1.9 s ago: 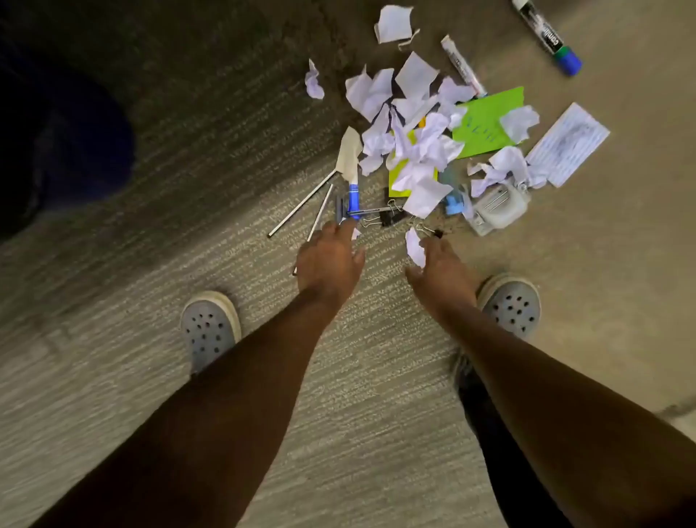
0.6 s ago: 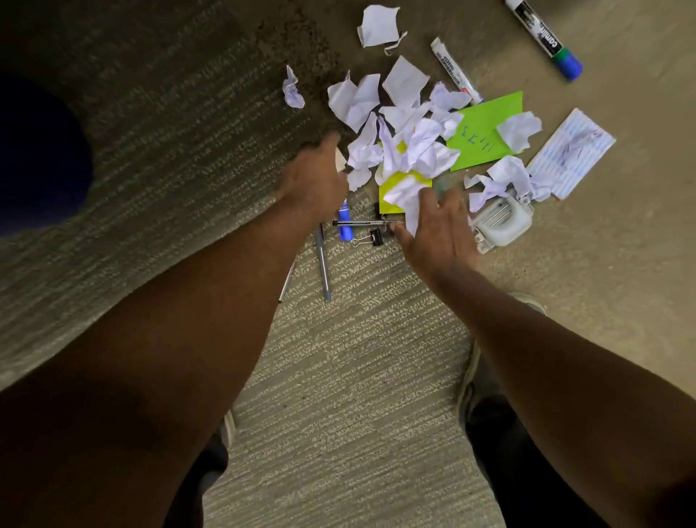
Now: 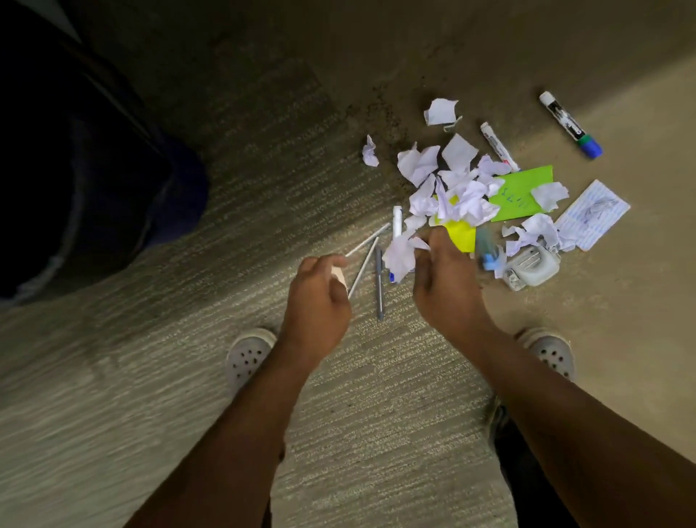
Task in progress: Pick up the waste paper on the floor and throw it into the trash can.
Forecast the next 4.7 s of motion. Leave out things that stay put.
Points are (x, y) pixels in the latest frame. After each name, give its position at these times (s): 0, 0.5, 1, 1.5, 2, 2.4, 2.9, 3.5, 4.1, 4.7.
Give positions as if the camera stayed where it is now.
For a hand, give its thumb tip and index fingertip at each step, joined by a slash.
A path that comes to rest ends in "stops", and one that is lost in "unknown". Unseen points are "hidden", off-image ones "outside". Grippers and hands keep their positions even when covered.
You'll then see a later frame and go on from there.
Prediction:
beige paper scrap: (338, 277) outside hidden hidden hidden hidden hidden hidden hidden hidden
white paper scrap: (400, 255) outside outside hidden hidden hidden hidden hidden hidden hidden
bunch of torn white paper: (425, 199) (425, 199) (425, 199) (425, 199) (448, 203) (432, 203) (366, 227) (28, 164) (19, 217) hidden
bunch of crumpled white paper: (469, 201) (469, 201) (469, 201) (469, 201) (473, 198) (467, 210) (497, 219) (33, 113) outside hidden
left hand: (328, 278)/(345, 257) outside outside/(49, 200) (386, 240)/(389, 217) (455, 235)/(449, 196) (427, 217)/(434, 207) (374, 228)/(372, 222) outside outside (311, 202)/(313, 179)
right hand: (421, 251)/(415, 241) outside (160, 197)/(145, 161) (453, 243)/(465, 218) (463, 225)/(472, 182) (482, 219)/(476, 201) (508, 221)/(511, 213) (38, 128)/(16, 90) outside (377, 226)/(379, 212)

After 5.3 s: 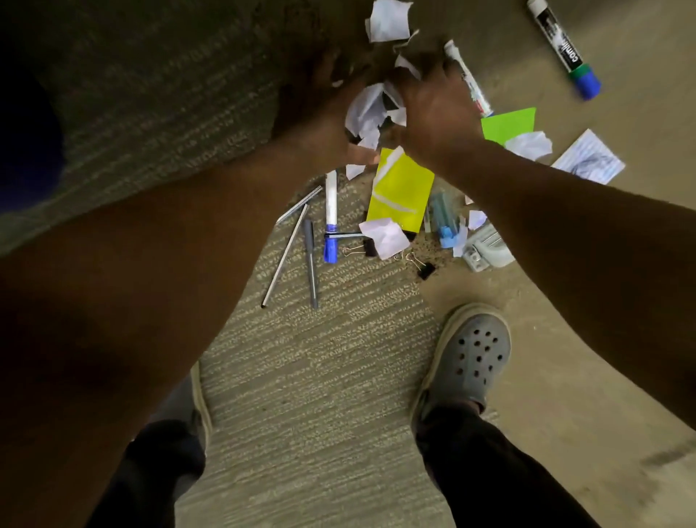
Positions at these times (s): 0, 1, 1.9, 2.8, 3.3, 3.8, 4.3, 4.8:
creased white paper scrap: (367, 111) (80, 149) outside hidden hidden hidden hidden hidden
flat white paper scrap: (403, 82) (224, 80) outside hidden hidden hidden hidden hidden
long white paper strip: (383, 180) (383, 180) (383, 180) (383, 180) (383, 180) (383, 180) (383, 180) (403, 174)
left hand: (374, 162)/(369, 68) (99, 145)/(69, 93) outside (49, 146)/(87, 112) (364, 121)/(379, 57) unknown
right hand: (389, 125)/(392, 75) (206, 56)/(209, 37) outside (182, 127)/(217, 108) (441, 138)/(442, 95) unknown

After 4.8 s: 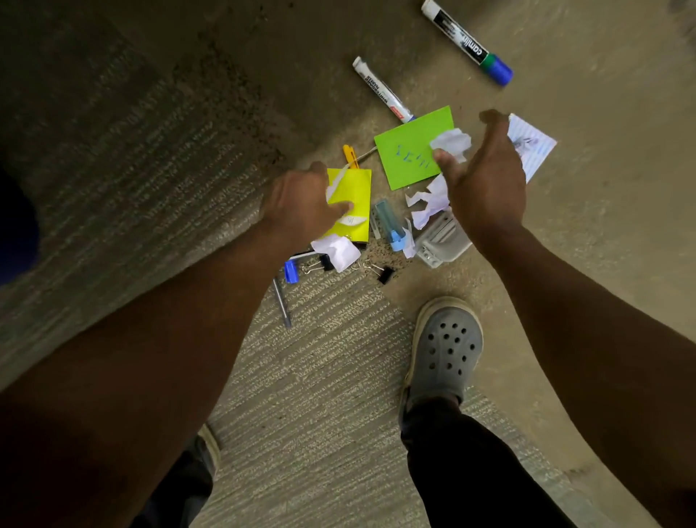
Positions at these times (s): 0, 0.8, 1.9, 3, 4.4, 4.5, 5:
square white paper scrap: hidden (239, 271) outside hidden hidden hidden hidden
crumpled white paper scrap: (450, 144) (336, 199) hidden hidden hidden hidden hidden
long white paper strip: (337, 191) (159, 259) hidden hidden hidden hidden hidden
folded white paper scrap: (337, 251) (337, 251) hidden hidden (347, 252) (343, 246) (411, 247)
wad of torn white paper: (433, 198) (433, 198) (433, 198) (433, 198) (424, 212) (420, 210) (479, 179)
left hand: (348, 201)/(320, 186) (183, 251)/(174, 269) unknown
right hand: (442, 147)/(479, 116) (333, 204)/(307, 225) unknown

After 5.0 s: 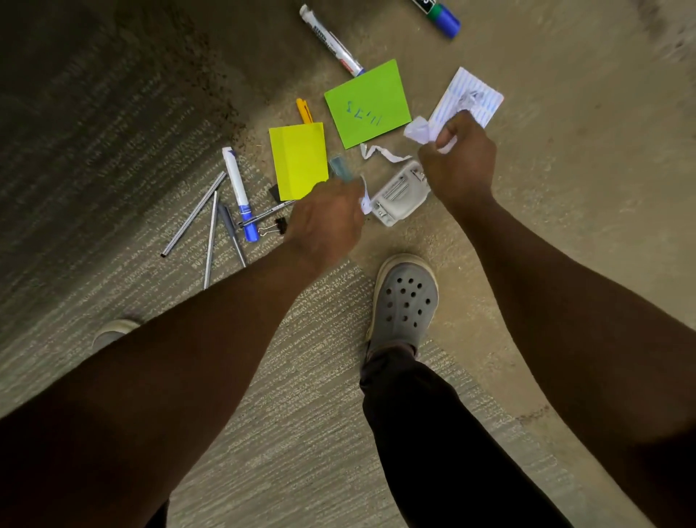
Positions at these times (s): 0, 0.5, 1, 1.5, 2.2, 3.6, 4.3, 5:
folded white paper scrap: (364, 202) (374, 191) (320, 206) outside hidden hidden hidden hidden
wad of torn white paper: (425, 132) (453, 111) (463, 158) hidden hidden hidden hidden hidden
twisted thin paper strip: (383, 152) (383, 152) (383, 152) (383, 152) (383, 152) (370, 148) outside outside
left hand: (354, 204)/(361, 190) (355, 202)/(359, 192) (317, 216)/(316, 232) outside outside (212, 232)/(167, 203) outside outside
right hand: (434, 146)/(441, 139) (452, 118)/(467, 89) (449, 157)/(459, 147) (72, 203)/(82, 203) unknown

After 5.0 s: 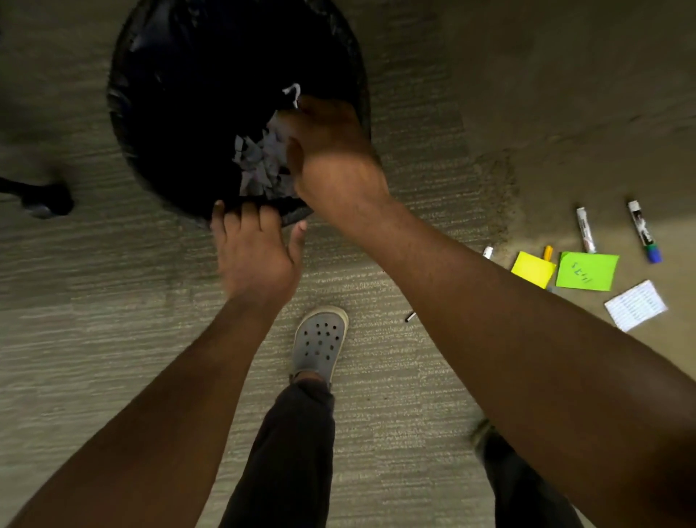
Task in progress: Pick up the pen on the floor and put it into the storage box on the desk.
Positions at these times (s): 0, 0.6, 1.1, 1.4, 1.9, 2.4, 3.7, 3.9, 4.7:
silver pencil: (447, 271) (447, 271) (447, 271) (462, 262) (440, 266) (432, 285) (432, 275) (431, 276) (480, 302)
silver pencil: (447, 293) (447, 293) (447, 293) (454, 273) (439, 269) (432, 289) (431, 278) (430, 279) (481, 297)
grey pen: (457, 303) (457, 303) (457, 303) (457, 303) (448, 296) (439, 305) (433, 295) (433, 297) (507, 324)
striped silver pencil: (491, 297) (491, 297) (491, 297) (491, 297) (491, 297) (491, 297) (551, 267) (546, 263) (563, 312)
yellow-capped pen: (548, 253) (548, 253) (548, 253) (548, 253) (548, 253) (548, 253) (548, 253) (533, 271) (544, 321)
left hand: (296, 218)/(264, 221) (397, 270)/(385, 243) (447, 297)/(445, 278) (437, 285)/(439, 266) (429, 288)/(427, 277) (443, 282)/(446, 288) (440, 271)/(437, 273) (439, 272)/(437, 276) (511, 303)/(510, 303)
right hand: (293, 137)/(278, 109) (483, 280)/(478, 267) (502, 333)/(494, 337) (471, 308)/(470, 314) (445, 313)/(450, 318) (464, 308)/(463, 306) (532, 267)/(539, 275) (538, 270)/(538, 275) (528, 316)/(527, 322)

